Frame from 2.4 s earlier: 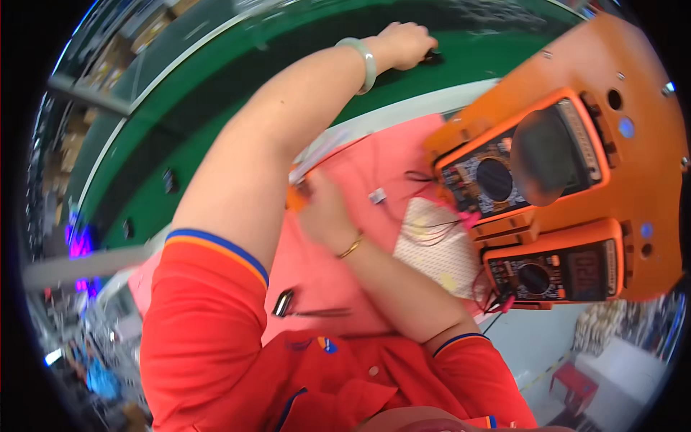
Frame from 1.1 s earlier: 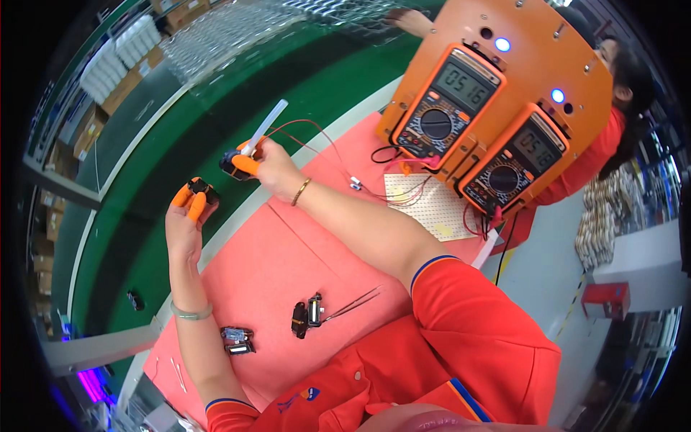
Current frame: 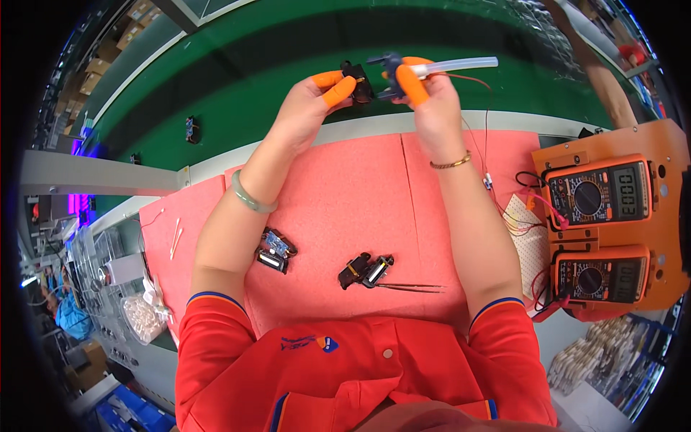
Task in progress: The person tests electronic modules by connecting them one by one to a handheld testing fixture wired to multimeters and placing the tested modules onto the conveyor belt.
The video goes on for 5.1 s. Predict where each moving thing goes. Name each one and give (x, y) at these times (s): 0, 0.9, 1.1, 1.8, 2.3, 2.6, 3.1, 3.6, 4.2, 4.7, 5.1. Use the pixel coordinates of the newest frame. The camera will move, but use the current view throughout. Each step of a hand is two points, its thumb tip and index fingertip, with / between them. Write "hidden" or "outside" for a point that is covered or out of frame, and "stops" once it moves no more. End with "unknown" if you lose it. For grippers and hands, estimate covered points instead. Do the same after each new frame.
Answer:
handheld test fixture with white tube and wires: (393, 78) (381, 71) (425, 62) (467, 54) (434, 57) (390, 68) (384, 65) (369, 75) (418, 64) (470, 60) (429, 60)
small black electronic module: (356, 83) (356, 75) (351, 76) (433, 68) (507, 80) (540, 89) stops
small black electronic module: (192, 130) (192, 130) (192, 130) (192, 130) (230, 119) (249, 115) (450, 88) (375, 82) (441, 91) (423, 61) (455, 70)
small black electronic module: (135, 159) (135, 159) (135, 159) (135, 159) (135, 159) (135, 159) (135, 159) (135, 159) (135, 159) (135, 159) (229, 105)
left hand: (351, 82)/(359, 79) (358, 85)/(356, 67) (356, 88)/(348, 46) (429, 70)/(428, 49) (247, 96)/(234, 80) (233, 127)/(230, 107) (344, 84)/(345, 62) (351, 85)/(355, 72) (347, 91)/(348, 44) (431, 76)/(421, 53) (228, 86)/(206, 73)
right hand: (404, 71)/(401, 66) (388, 78)/(387, 70) (437, 65)/(431, 58) (477, 63)/(478, 59) (445, 60)/(445, 55) (394, 68)/(397, 63) (389, 71)/(393, 65) (378, 77)/(378, 70) (429, 63)/(427, 57) (477, 63)/(478, 59) (437, 62)/(439, 57)

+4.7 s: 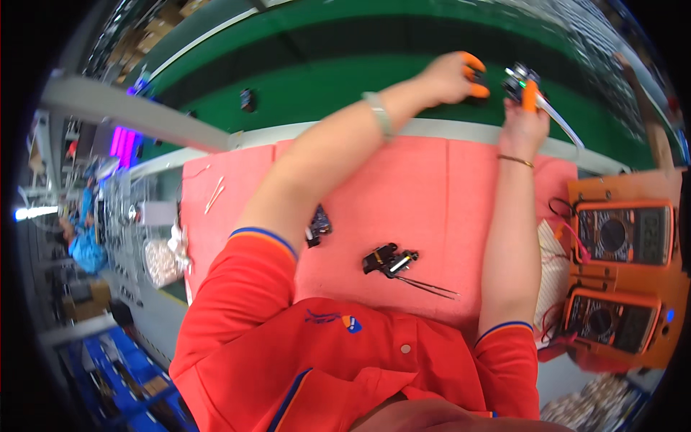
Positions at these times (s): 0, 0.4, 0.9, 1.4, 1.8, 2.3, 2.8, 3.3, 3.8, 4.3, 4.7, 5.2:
handheld test fixture with white tube and wires: (521, 85) (484, 79) (443, 80) (425, 80) (435, 87) (423, 88) (476, 78) (520, 79) (498, 84) (454, 78) (451, 77) (436, 88)
small black electronic module: (475, 78) (503, 89) (536, 107) stops
small black electronic module: (247, 100) (326, 81) (413, 74) (436, 94) (435, 83) (418, 85) (432, 83) (483, 93) (511, 101) (541, 113) stops
small black electronic module: (321, 221) (321, 221) (321, 221) (321, 221) (321, 221) (321, 221) (321, 221) (321, 221) (321, 221) (348, 169) (413, 86) (418, 91)
left hand: (484, 95)/(478, 71) (296, 71)/(276, 55) (374, 73)/(380, 58) (391, 93)/(398, 79) (406, 88)/(411, 79) (407, 92)/(409, 78) (403, 88)/(407, 54) (478, 87)/(476, 72) (311, 205)/(309, 178) (336, 176)/(343, 140) (398, 84)/(403, 63) (407, 92)/(414, 81)
right hand: (527, 88)/(530, 86) (491, 82)/(493, 78) (444, 83)/(452, 80) (427, 84)/(436, 80) (439, 82)/(436, 80) (422, 98)/(428, 90) (484, 80)/(483, 74) (530, 82)/(529, 77) (516, 79)/(512, 75) (458, 77)/(464, 74) (455, 78)/(462, 76) (442, 86)/(444, 80)

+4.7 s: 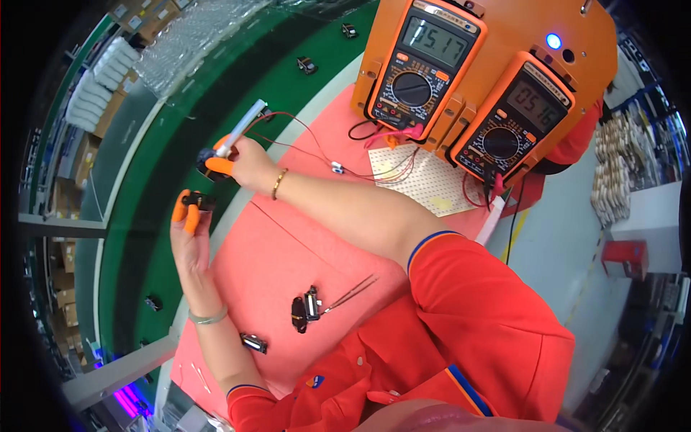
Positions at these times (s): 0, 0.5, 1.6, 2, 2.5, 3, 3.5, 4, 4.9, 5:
handheld test fixture with white tube and wires: (212, 163) (214, 180) (238, 122) (254, 94) (227, 129) (216, 153) (209, 164) (213, 158) (227, 132) (230, 127)
small black electronic module: (198, 202) (193, 209) (165, 215) (238, 137) (266, 101) (303, 62) stops
small black electronic module: (153, 302) (153, 302) (153, 302) (153, 302) (162, 279) (191, 194) (191, 201) (179, 209) (154, 228) (154, 226)
left hand: (194, 207)/(187, 189) (201, 207)/(200, 193) (180, 205)/(176, 182) (251, 126)/(238, 121) (168, 281)/(160, 277) (201, 197)/(195, 187) (200, 207)/(197, 194) (206, 198)/(207, 188) (193, 209)/(183, 184) (190, 209)/(185, 180)
right hand: (213, 161)/(217, 152) (213, 176)/(212, 169) (239, 116)/(240, 104) (255, 89)/(257, 78) (229, 126)/(232, 113) (216, 154)/(218, 137) (209, 169)/(208, 153) (212, 155)/(211, 148) (233, 124)/(233, 119) (234, 122)/(234, 116)

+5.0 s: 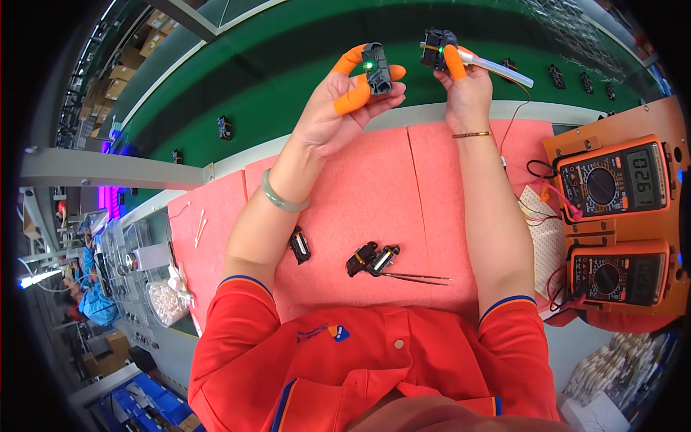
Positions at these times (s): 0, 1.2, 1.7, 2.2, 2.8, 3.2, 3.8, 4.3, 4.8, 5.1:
handheld test fixture with white tube and wires: (439, 51) (449, 46) (414, 58) (392, 74) (403, 51) (439, 52) (478, 51) (397, 57) (374, 70) (385, 72)
small black electronic module: (377, 68) (579, 87) stops
small black electronic module: (225, 127) (231, 122) (356, 68) (377, 77) (348, 69) (359, 62) (460, 64) stops
small black electronic module: (177, 157) (177, 157) (177, 157) (177, 157) (177, 157) (177, 157) (177, 157) (288, 91) (400, 84) (374, 73)
left hand: (367, 84)/(376, 53) (234, 125)/(227, 113) (346, 70)/(355, 58) (367, 79)/(377, 72) (350, 76)/(348, 59) (350, 70)/(356, 47) (384, 56)/(373, 34) (267, 98)/(269, 87) (343, 84)/(353, 74) (346, 78)/(354, 71)
right hand: (450, 51)/(449, 46) (456, 48)/(462, 43) (419, 58)/(422, 52) (400, 69)/(402, 67) (411, 56)/(409, 46) (446, 51)/(446, 44) (484, 53)/(486, 45) (395, 64)/(406, 51) (377, 74)/(379, 67) (385, 67)/(386, 61)

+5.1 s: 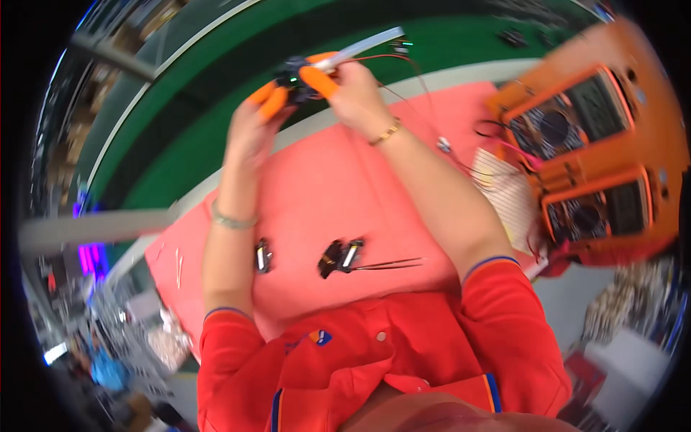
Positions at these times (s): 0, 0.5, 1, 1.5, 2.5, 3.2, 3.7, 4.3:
handheld test fixture with white tube and wires: (308, 78) (298, 73) (363, 43) (347, 59) (322, 65) (308, 87) (313, 78) (294, 87)
small black electronic module: (288, 83) (261, 82) (271, 74) (329, 77) (377, 51) stops
black electronic module with yellow band: (330, 258) (330, 258) (330, 258) (330, 258) (250, 186) (287, 102) (287, 102) (266, 98)
left hand: (275, 93)/(281, 84) (278, 91)/(273, 75) (268, 78)/(272, 57) (318, 21)/(307, 10) (249, 189)/(245, 166) (288, 105)/(293, 95) (283, 104)/(289, 91) (273, 100)/(269, 86)
right hand: (306, 73)/(307, 66) (309, 78)/(307, 66) (365, 40)/(367, 28) (343, 44)/(352, 32) (314, 72)/(323, 57) (310, 82)/(310, 71) (318, 64)/(314, 60) (300, 92)/(298, 79)

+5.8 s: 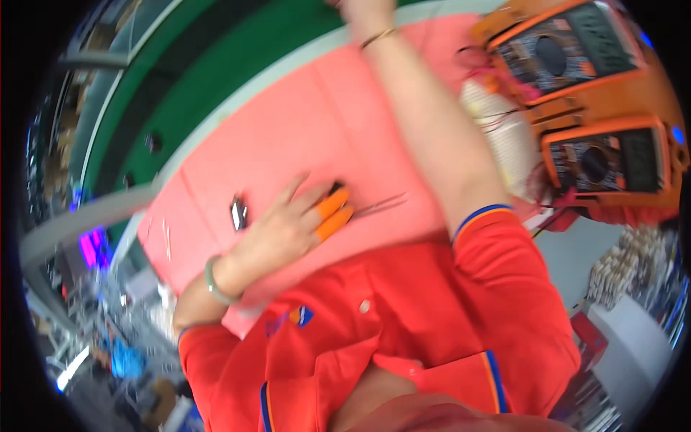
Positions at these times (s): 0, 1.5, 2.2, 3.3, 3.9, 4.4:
handheld test fixture with white tube and wires: hidden (274, 26) outside outside (285, 11) (280, 20)
black electronic module with silver battery: (336, 192) (246, 39) (230, 43) outside stops
small black electronic module: (152, 141) (152, 141) (152, 141) (183, 105) (239, 48) (252, 39)
left hand: (323, 230)/(342, 211) (256, 53)/(259, 36) (240, 54)/(234, 35) (188, 107)/(179, 104) (245, 54)/(246, 38) (252, 53)/(256, 42)
right hand: outside (276, 26)/(275, 16) outside outside (286, 12)/(294, 3) (278, 16)/(284, 12)

